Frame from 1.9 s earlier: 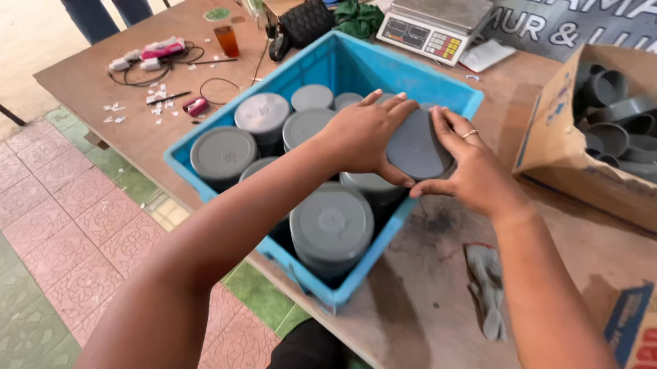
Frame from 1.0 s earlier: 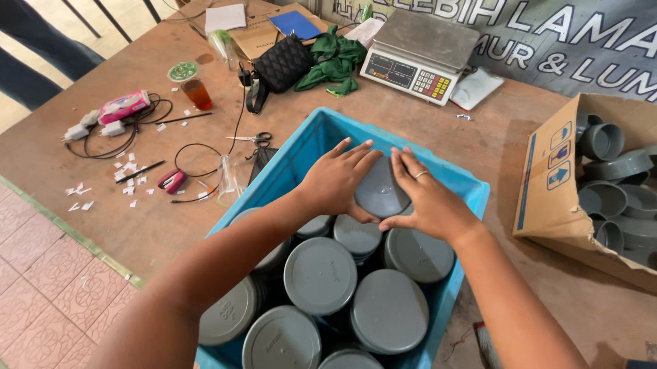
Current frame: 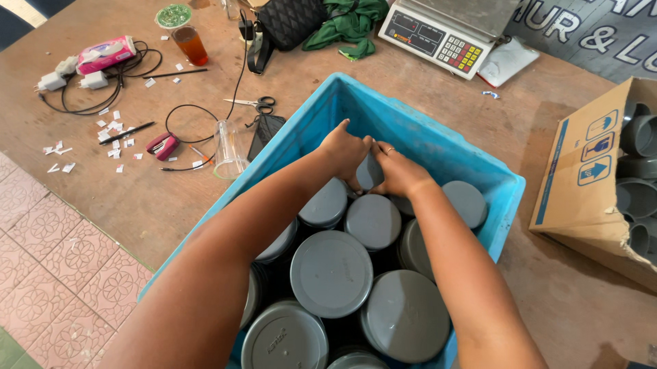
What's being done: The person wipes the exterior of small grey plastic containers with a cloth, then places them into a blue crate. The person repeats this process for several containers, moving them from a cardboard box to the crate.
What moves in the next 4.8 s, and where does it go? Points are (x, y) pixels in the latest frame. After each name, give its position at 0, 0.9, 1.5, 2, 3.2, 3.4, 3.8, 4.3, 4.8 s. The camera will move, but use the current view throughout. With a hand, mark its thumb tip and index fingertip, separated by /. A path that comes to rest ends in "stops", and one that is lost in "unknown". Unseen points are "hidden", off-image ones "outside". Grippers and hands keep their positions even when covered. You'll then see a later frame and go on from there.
left hand: (361, 190)/(366, 143) (358, 185)/(358, 152) (361, 173)/(368, 136) (364, 172)/(370, 127) outside/(446, 312) outside outside outside outside
right hand: (369, 197)/(372, 142) (376, 193)/(370, 152) (366, 184)/(370, 147) (372, 183)/(380, 139) outside/(449, 329) outside outside outside outside

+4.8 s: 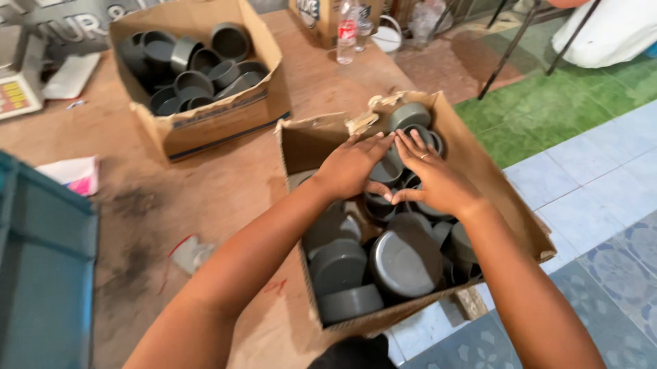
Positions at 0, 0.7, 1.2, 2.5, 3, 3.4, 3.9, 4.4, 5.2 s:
small grey plastic container: (388, 164) (388, 164) (388, 164) (409, 156) (386, 165) (246, 250) (147, 336) (161, 345) (150, 347)
grey cloth glove with red trim: (193, 255) (193, 255) (193, 255) (193, 255) (193, 255) (193, 255) (193, 255) (193, 255) (218, 265)
left hand: (392, 201)/(393, 136) (409, 170)/(405, 127) (415, 182)/(404, 132) (399, 190)/(402, 136) (380, 197)/(380, 131) (269, 271)/(250, 183) (187, 350)/(158, 280) (197, 365)/(171, 305) (201, 359)/(163, 309)
right hand: (392, 201)/(395, 139) (409, 177)/(429, 128) (409, 188)/(419, 131) (404, 191)/(414, 137) (388, 202)/(398, 132) (274, 282)/(269, 182) (195, 352)/(178, 268) (208, 360)/(188, 295) (220, 267)/(228, 240)

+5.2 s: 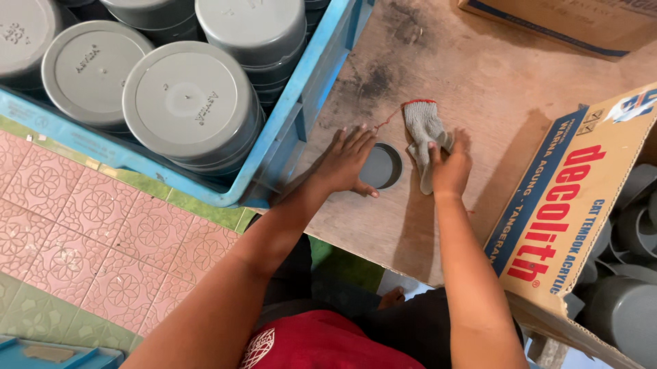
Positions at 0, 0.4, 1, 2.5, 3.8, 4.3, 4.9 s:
grey cloth glove with red trim: (426, 138) (428, 139) (399, 155) (387, 152) stops
left hand: (380, 200)/(377, 137) (381, 196)/(377, 136) (380, 193)/(375, 135) (369, 185)/(374, 133) (362, 179)/(374, 137) stops
right hand: (431, 143)/(459, 126) (438, 152)/(455, 136) (399, 156)/(399, 135) (365, 168)/(367, 161) (367, 168)/(365, 159) (369, 169)/(366, 161) (368, 170)/(369, 171)

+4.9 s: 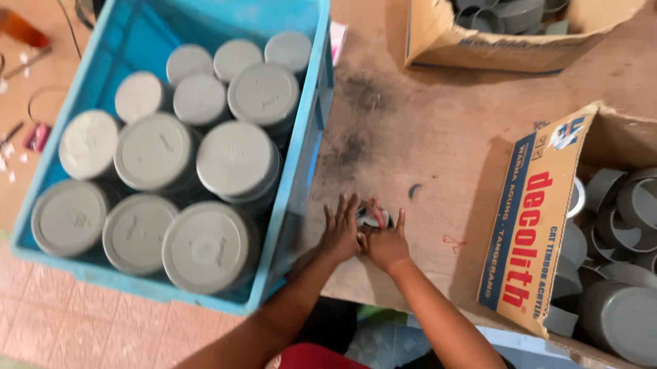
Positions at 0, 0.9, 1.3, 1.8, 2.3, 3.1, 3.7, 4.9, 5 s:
small grey plastic container: (372, 220) (369, 223) (370, 223) (372, 223) (368, 214) (371, 207) stops
grey cloth glove with red trim: (373, 215) (370, 216) (373, 217) (373, 216) (368, 207) (368, 201) stops
left hand: (356, 238)/(357, 197) (365, 242)/(360, 204) (362, 233)/(359, 201) (360, 238)/(360, 203) (358, 236)/(358, 193) (362, 227)/(355, 188) (356, 224)/(358, 180) (365, 232)/(362, 181) (363, 234)/(361, 183)
right hand: (360, 234)/(363, 230) (354, 230)/(359, 223) (349, 238)/(372, 225) (355, 237)/(369, 224) (355, 228)/(363, 217) (354, 227)/(359, 215) (357, 219)/(371, 209) (359, 228)/(371, 205) (359, 231)/(365, 216)

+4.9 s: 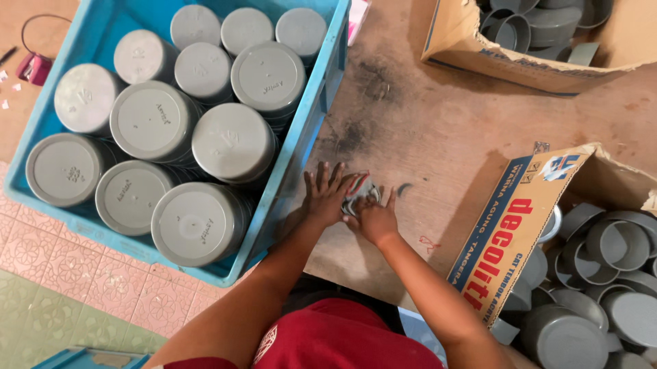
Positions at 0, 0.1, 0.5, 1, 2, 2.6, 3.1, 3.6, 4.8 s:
grey cloth glove with red trim: (360, 194) (359, 193) (360, 191) (361, 193) (393, 199) (423, 190) (396, 192) (393, 192) (390, 183)
right hand: (344, 218)/(360, 198) (344, 222)/(352, 206) (337, 209)/(354, 201) (334, 218)/(352, 213) (411, 195)/(413, 192) (397, 195)/(401, 189) (356, 193)/(356, 186) (338, 221)/(354, 203) (335, 214)/(358, 191)

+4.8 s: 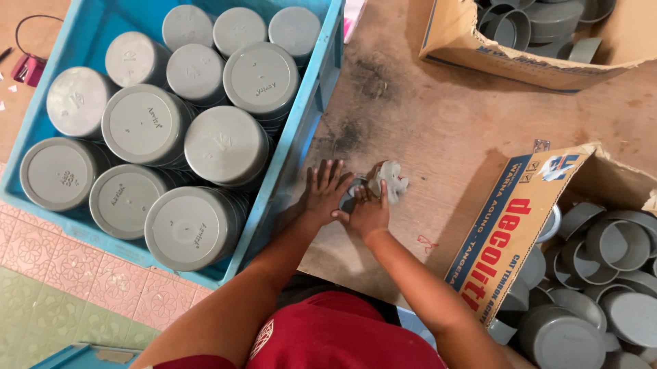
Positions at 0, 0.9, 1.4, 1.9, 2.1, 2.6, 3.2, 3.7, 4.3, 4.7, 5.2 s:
small grey plastic container: (354, 197) (357, 196) (357, 200) (358, 199) (356, 200) (357, 199) (358, 199) (360, 193) (348, 205) (353, 206) (349, 210)
grey cloth glove with red trim: (388, 181) (394, 184) (398, 194) (392, 189) (402, 204) (402, 204) (402, 204) (402, 204) (402, 204) (395, 198) (384, 201)
left hand: (350, 211)/(355, 171) (350, 218)/(358, 173) (358, 222)/(357, 173) (359, 223)/(357, 173) (355, 224)/(357, 174) (353, 224)/(355, 171) (356, 220)/(362, 176) (357, 230)/(359, 183) (346, 256)/(355, 217) (359, 223)/(350, 182) (359, 227)/(349, 181)
right hand: (333, 212)/(356, 189) (342, 219)/(354, 187) (364, 219)/(363, 207) (376, 215)/(405, 169) (369, 232)/(365, 173) (362, 228)/(365, 172) (353, 219)/(369, 176) (355, 193)/(359, 179) (345, 230)/(348, 214) (371, 204)/(368, 190) (352, 226)/(349, 196)

